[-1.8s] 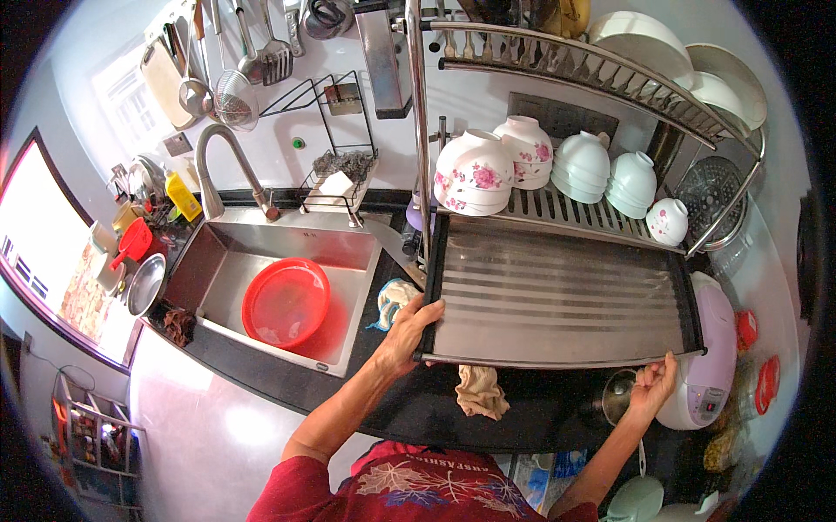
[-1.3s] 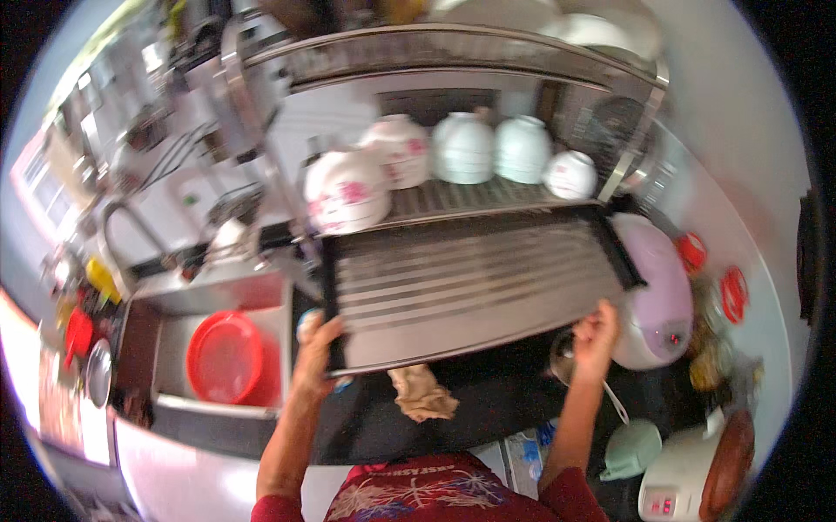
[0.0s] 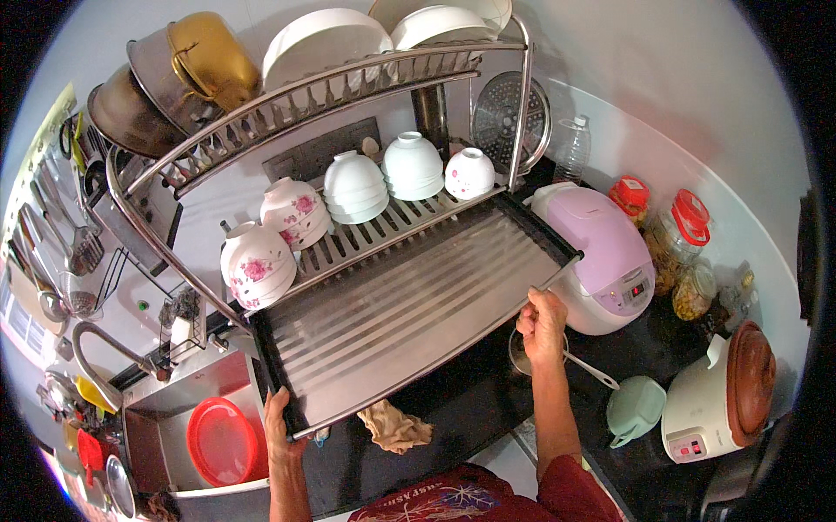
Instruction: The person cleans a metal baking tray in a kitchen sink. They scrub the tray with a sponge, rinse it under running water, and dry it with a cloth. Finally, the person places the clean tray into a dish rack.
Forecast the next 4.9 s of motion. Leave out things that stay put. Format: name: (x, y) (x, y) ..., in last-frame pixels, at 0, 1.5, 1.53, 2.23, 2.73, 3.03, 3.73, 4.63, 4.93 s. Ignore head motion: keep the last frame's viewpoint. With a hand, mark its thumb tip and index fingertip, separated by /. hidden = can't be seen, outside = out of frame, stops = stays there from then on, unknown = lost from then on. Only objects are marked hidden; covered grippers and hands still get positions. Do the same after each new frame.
metal tray with black ends: (408, 311) (409, 329) (409, 329) (392, 317) (381, 297) (377, 289) (381, 282) (406, 306) (414, 317)
left hand: (281, 391)/(292, 388) (295, 428)/(293, 414) (295, 428)/(294, 414) (290, 393)/(293, 378) (276, 365)/(280, 356) (270, 354)/(275, 349) (267, 349)/(272, 343) (275, 394)/(279, 385) (282, 411)/(283, 402)
right hand: (534, 290)/(535, 301) (540, 305)/(544, 314) (540, 304)/(543, 313) (540, 276)/(542, 290) (522, 266)/(524, 280) (503, 263)/(506, 274) (490, 251)/(494, 264) (524, 290)/(524, 304) (536, 307)/(538, 317)

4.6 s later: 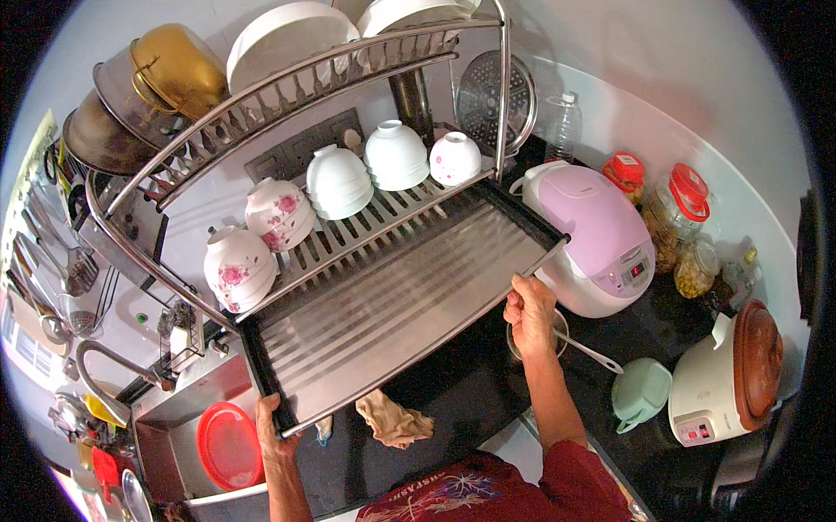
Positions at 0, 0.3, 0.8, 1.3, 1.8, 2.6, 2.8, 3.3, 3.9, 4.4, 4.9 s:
metal tray with black ends: (397, 300) (406, 311) (403, 328) (390, 323) (402, 310) (402, 306) (401, 308) (403, 315) (402, 305) (389, 301) (371, 284)
left hand: (274, 397)/(278, 387) (282, 414)/(283, 404) (300, 422)/(293, 404) (293, 414)/(291, 391) (284, 407)/(283, 395) (279, 402)/(279, 396) (277, 402)/(278, 396) (284, 417)/(280, 408) (280, 405)/(280, 398) (279, 390)/(281, 387) (278, 362)/(276, 347)
right hand: (518, 277)/(520, 291) (532, 293)/(535, 303) (551, 305)/(555, 318) (548, 294)/(548, 307) (532, 283)/(536, 296) (529, 278)/(530, 292) (529, 281)/(530, 294) (538, 289)/(537, 299) (531, 275)/(532, 288) (523, 260)/(529, 274) (510, 242)/(514, 255)

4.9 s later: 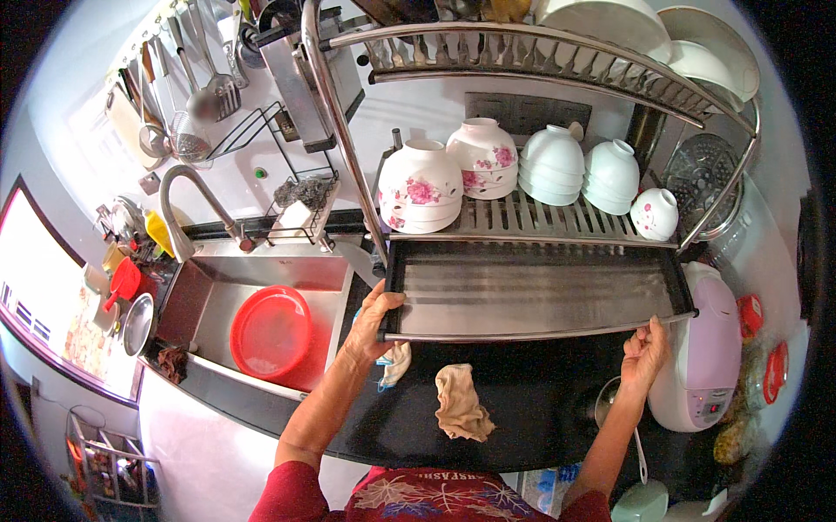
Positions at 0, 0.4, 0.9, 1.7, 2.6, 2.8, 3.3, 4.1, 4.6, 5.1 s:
metal tray with black ends: (538, 279) (537, 274) (538, 270) (543, 269) (568, 280) (567, 286) (564, 295) (544, 294) (535, 294) (522, 291)
left hand: (401, 298)/(405, 280) (391, 280)/(402, 266) (386, 272)/(397, 273) (388, 296)/(398, 284) (372, 309)/(383, 293) (371, 319)/(385, 302) (361, 332)/(375, 312) (385, 337)/(393, 311) (387, 340)/(394, 307) (398, 337)/(404, 307)
right hand: (657, 317)/(652, 329) (647, 298)/(641, 309) (638, 284)/(635, 298) (633, 290)/(630, 306) (641, 312)/(633, 315) (643, 324)/(636, 327) (643, 344)/(638, 337) (647, 340)/(645, 331) (653, 347)/(646, 341) (661, 336)/(652, 335)

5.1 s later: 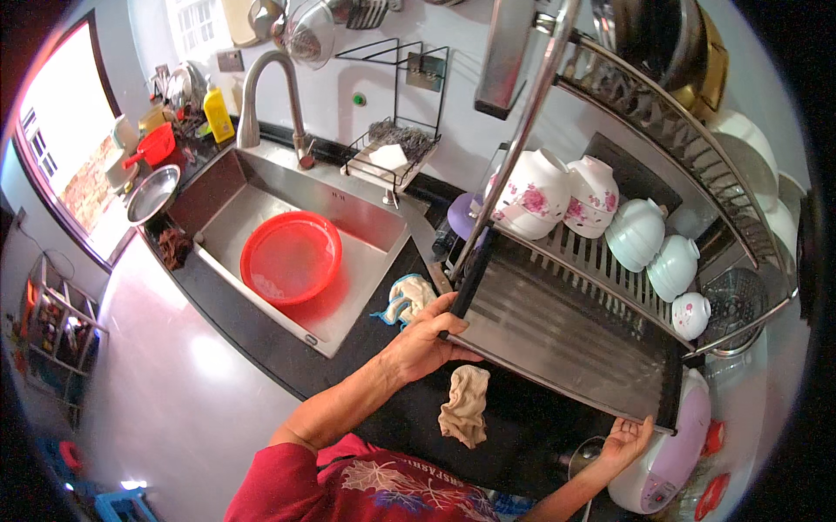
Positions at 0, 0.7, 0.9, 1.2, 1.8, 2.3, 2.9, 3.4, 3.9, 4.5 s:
metal tray with black ends: (575, 329) (565, 339) (572, 347) (581, 359) (591, 360) (593, 364) stops
left hand: (464, 325)/(475, 297) (456, 345)/(470, 318) (453, 352)/(459, 315) (430, 342)/(450, 310) (405, 328)/(426, 298) (404, 327)/(431, 305) stops
right hand: (652, 419)/(644, 415) (657, 440)/(644, 453) (654, 444)/(644, 456) (643, 442)/(637, 447) (624, 439)/(624, 434) (619, 442)/(618, 436) (624, 438)/(624, 432) stops

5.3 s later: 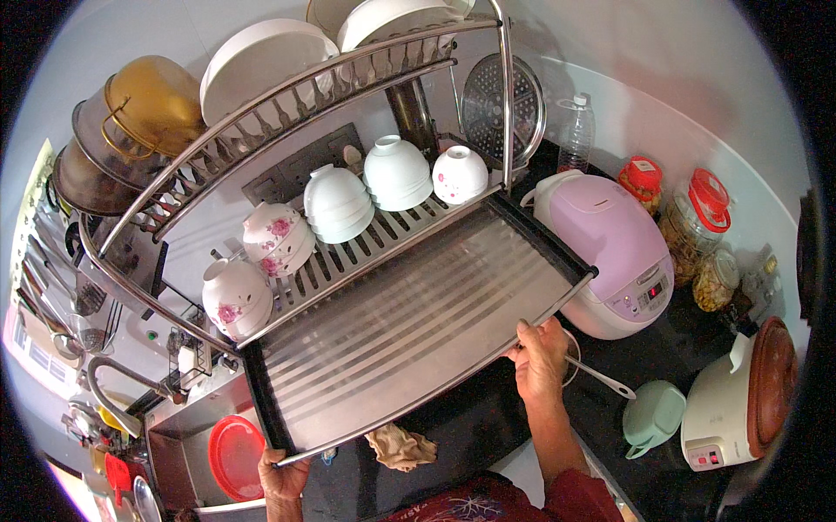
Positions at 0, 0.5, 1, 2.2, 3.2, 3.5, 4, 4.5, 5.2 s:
metal tray with black ends: (408, 326) (402, 327) (388, 338) (405, 325) (380, 335) (373, 333) (376, 326) (395, 313) (393, 298)
left hand: (278, 453)/(281, 423) (284, 450)/(286, 418) (293, 445)/(292, 415) (275, 443)/(286, 420) (282, 432)/(286, 408) (283, 432)/(287, 409) (273, 416)/(283, 400) (269, 416)/(281, 400) (270, 405)/(280, 387)
right hand: (524, 322)/(529, 307) (526, 307)/(525, 294) (533, 298)/(530, 288) (534, 301)/(528, 288) (542, 301)/(535, 294) (539, 298)/(530, 288) (525, 299)/(522, 296) (515, 299)/(513, 291) (499, 272)/(504, 277)

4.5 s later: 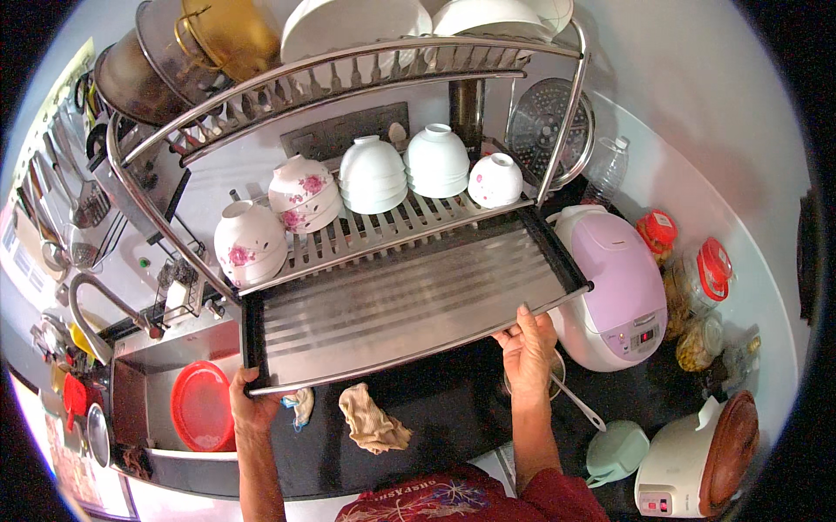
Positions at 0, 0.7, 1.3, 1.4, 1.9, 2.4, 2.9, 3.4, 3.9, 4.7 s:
metal tray with black ends: (408, 294) (409, 279) (385, 274) (387, 271) (387, 271) (380, 273) (386, 273) (390, 275) (392, 278) (386, 275)
left hand: (251, 370)/(267, 356) (256, 359)/(269, 343) (247, 324)/(270, 312) (235, 316)/(271, 309) (221, 315)/(221, 314) (253, 333)/(243, 319) (221, 319)/(221, 312) (217, 247)/(240, 255) (227, 248)/(241, 242) (233, 256)/(249, 249)
right hand: (526, 307)/(523, 300) (515, 279)/(516, 285) (507, 259)/(507, 262) (505, 258)/(508, 264) (502, 246)/(503, 253) (512, 252)/(507, 253) (491, 266)/(487, 257) (462, 283)/(453, 277) (447, 286)/(445, 282) (433, 272)/(432, 267)

